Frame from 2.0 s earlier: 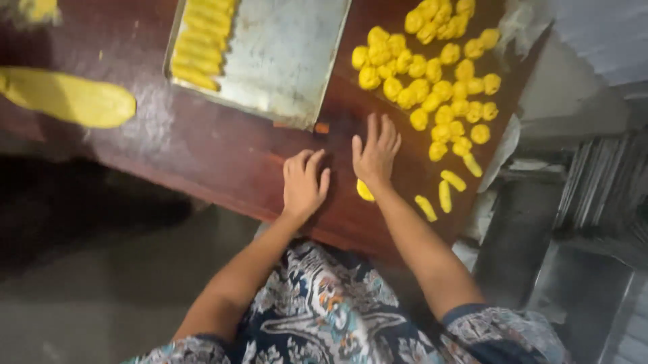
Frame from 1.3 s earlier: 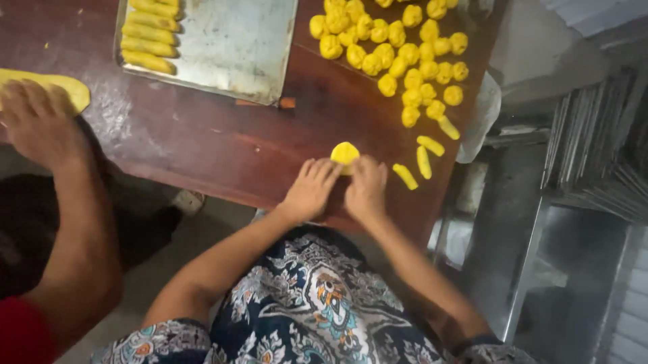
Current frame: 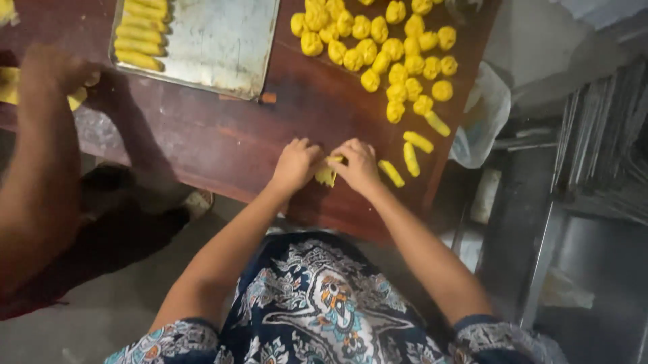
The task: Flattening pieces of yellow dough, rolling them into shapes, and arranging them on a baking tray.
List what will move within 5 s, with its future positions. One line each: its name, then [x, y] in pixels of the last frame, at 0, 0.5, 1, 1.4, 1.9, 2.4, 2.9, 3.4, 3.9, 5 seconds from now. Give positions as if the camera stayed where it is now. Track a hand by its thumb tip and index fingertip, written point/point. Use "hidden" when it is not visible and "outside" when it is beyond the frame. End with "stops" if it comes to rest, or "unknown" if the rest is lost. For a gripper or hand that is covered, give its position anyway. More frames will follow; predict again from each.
yellow dough piece: [327, 169] [328, 169] [351, 192] [386, 197] [429, 204] [432, 187] [426, 196] stops
yellow dough piece: [395, 111] [395, 111] [395, 111] [395, 111] [419, 127] [358, 168] [345, 176] [334, 182] [344, 179] [309, 170]
left hand: [324, 159]/[319, 149] [320, 162]/[322, 136] [301, 150]/[299, 130] [306, 153]/[305, 135] [392, 137]/[403, 107] [341, 165]/[351, 146] [280, 151]/[274, 129] [300, 162]/[295, 141] [304, 159]/[300, 139] [310, 208]/[310, 186]
right hand: [331, 159]/[336, 149] [332, 163]/[338, 148] [314, 200]/[325, 170] [323, 156]/[339, 128] [423, 191]/[433, 180] [402, 204]/[408, 193] [305, 155]/[313, 124] [317, 145]/[328, 114] [327, 127]/[336, 101] [329, 196]/[320, 182]

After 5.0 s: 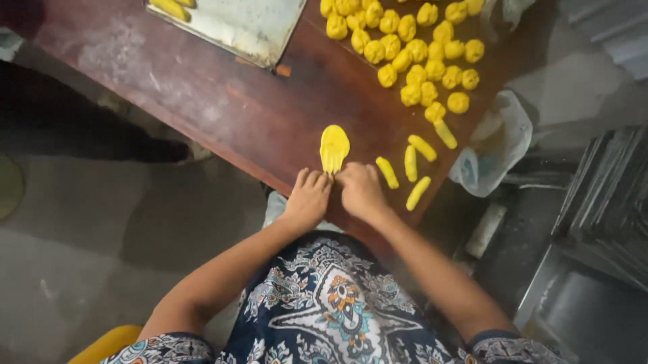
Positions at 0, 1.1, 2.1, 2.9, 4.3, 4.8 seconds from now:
yellow dough piece: [334, 149] [331, 154] hidden [428, 136] stops
yellow dough piece: [410, 95] [410, 95] [410, 95] [457, 114] [359, 174] [362, 165]
left hand: [324, 188]/[327, 166] [324, 146]/[326, 136] [323, 147]/[329, 127] [348, 136]/[356, 121] [339, 134]/[345, 118] [341, 135]/[349, 119]
right hand: [346, 179]/[338, 164] [335, 154]/[342, 142] [369, 132]/[395, 109] [441, 122]/[453, 105] [354, 123]/[366, 100] [369, 144]/[382, 125]

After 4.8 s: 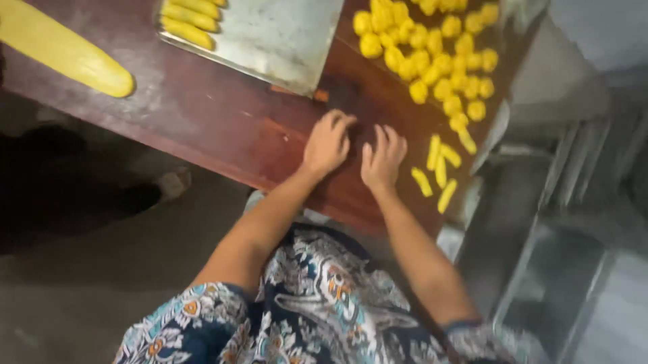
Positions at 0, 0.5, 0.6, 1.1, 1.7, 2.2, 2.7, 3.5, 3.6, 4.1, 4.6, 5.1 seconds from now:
yellow dough piece: [358, 165] [359, 154] [347, 140] [338, 156] [338, 164] [335, 157] [350, 199] [391, 192] [404, 174] [441, 146] stops
yellow dough piece: [418, 92] [418, 92] [418, 92] [418, 92] [418, 92] [418, 92] [418, 92] [401, 108] [393, 109] [364, 167] [362, 168] [372, 162]
left hand: [338, 135]/[345, 118] [345, 189]/[355, 165] [342, 183]/[348, 159] [325, 160]/[329, 137] [330, 151]/[328, 142] [328, 151]/[323, 125] [307, 138]/[307, 121] [393, 122]/[405, 98] [389, 116]/[399, 100] [343, 174]/[365, 144] [319, 149]/[322, 126] [333, 140]/[337, 115]
right hand: [366, 143]/[378, 123] [364, 191]/[362, 167] [354, 183]/[351, 160] [352, 156]/[352, 137] [341, 154]/[345, 143] [336, 156]/[344, 133] [336, 203]/[352, 174] [387, 189]/[396, 179] [393, 180]/[407, 169] [378, 137]/[395, 117] [351, 120]/[369, 96] [365, 120]/[383, 99]

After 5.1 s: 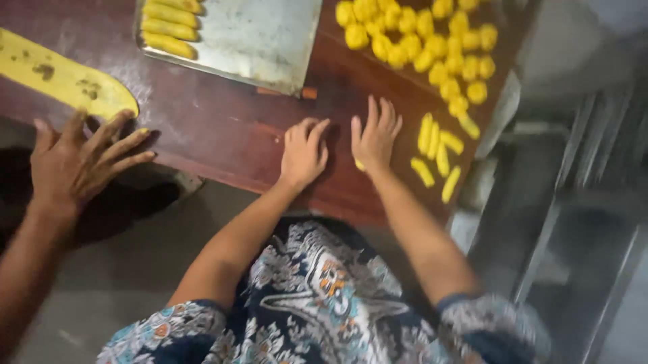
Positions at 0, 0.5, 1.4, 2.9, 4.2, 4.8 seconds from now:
yellow dough piece: [361, 164] [366, 160] [346, 170] hidden [416, 138] [416, 138]
yellow dough piece: [356, 36] [356, 36] [356, 36] [356, 36] [360, 172] [376, 176]
left hand: [318, 147]/[320, 122] [348, 203]/[355, 183] [338, 154]/[337, 144] [342, 88]/[341, 66] [307, 149]/[305, 135] [318, 156]/[317, 142]
right hand: [349, 123]/[366, 100] [363, 204]/[364, 178] [349, 160]/[354, 149] [338, 168]/[356, 141] [339, 115]/[357, 91] [348, 133]/[369, 110]

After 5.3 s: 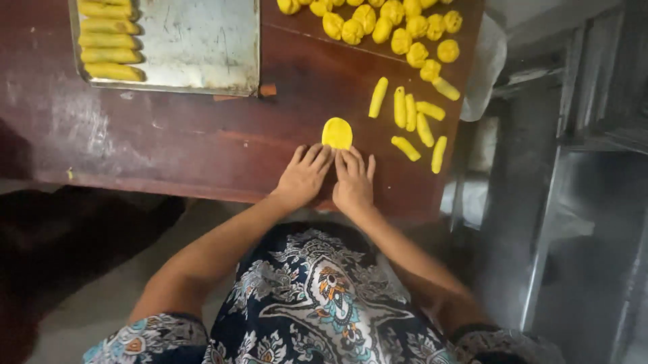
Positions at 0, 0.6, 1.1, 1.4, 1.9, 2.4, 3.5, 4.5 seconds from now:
yellow dough piece: [337, 134] [325, 146] [324, 156] [327, 147] hidden hidden [363, 107] [363, 107]
yellow dough piece: [352, 31] [352, 31] [352, 31] [352, 31] [352, 31] [352, 31] [314, 146] [321, 154]
left hand: [322, 177]/[330, 152] [314, 141]/[318, 113] [317, 144]/[313, 138] [318, 146]/[318, 134] [285, 133]/[288, 116] [286, 134]/[289, 119] [317, 152]/[297, 136] [285, 137]/[276, 121]
right hand: [340, 180]/[338, 154] [332, 141]/[329, 120] [326, 145]/[330, 136] [326, 148]/[331, 137] [306, 125]/[317, 98] [303, 123]/[319, 91] [351, 138]/[359, 120] [312, 119]/[324, 92]

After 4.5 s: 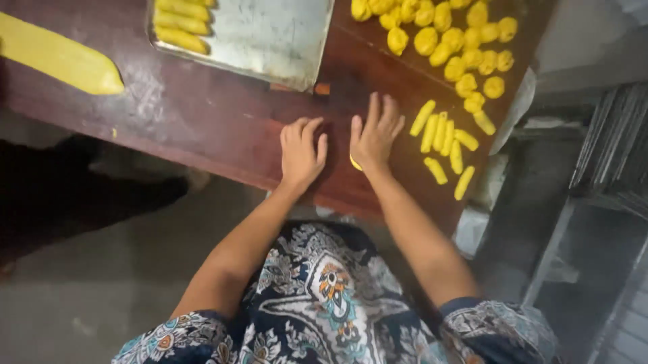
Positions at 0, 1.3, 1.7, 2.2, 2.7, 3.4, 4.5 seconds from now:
yellow dough piece: [356, 162] [332, 149] [348, 160] hidden hidden [411, 115] [418, 128]
yellow dough piece: [397, 40] [397, 40] [397, 40] [397, 40] [397, 40] [370, 179] [365, 172]
left hand: [321, 137]/[316, 119] [327, 140]/[323, 132] [341, 158]/[339, 141] [309, 124]/[309, 108] [338, 94]/[343, 71] [355, 179]/[363, 167] [319, 156]/[317, 135]
right hand: [347, 122]/[366, 97] [339, 141]/[343, 131] [349, 159]/[356, 144] [331, 172]/[345, 142] [308, 190]/[317, 162] [404, 125]/[422, 104] [340, 111]/[356, 85]

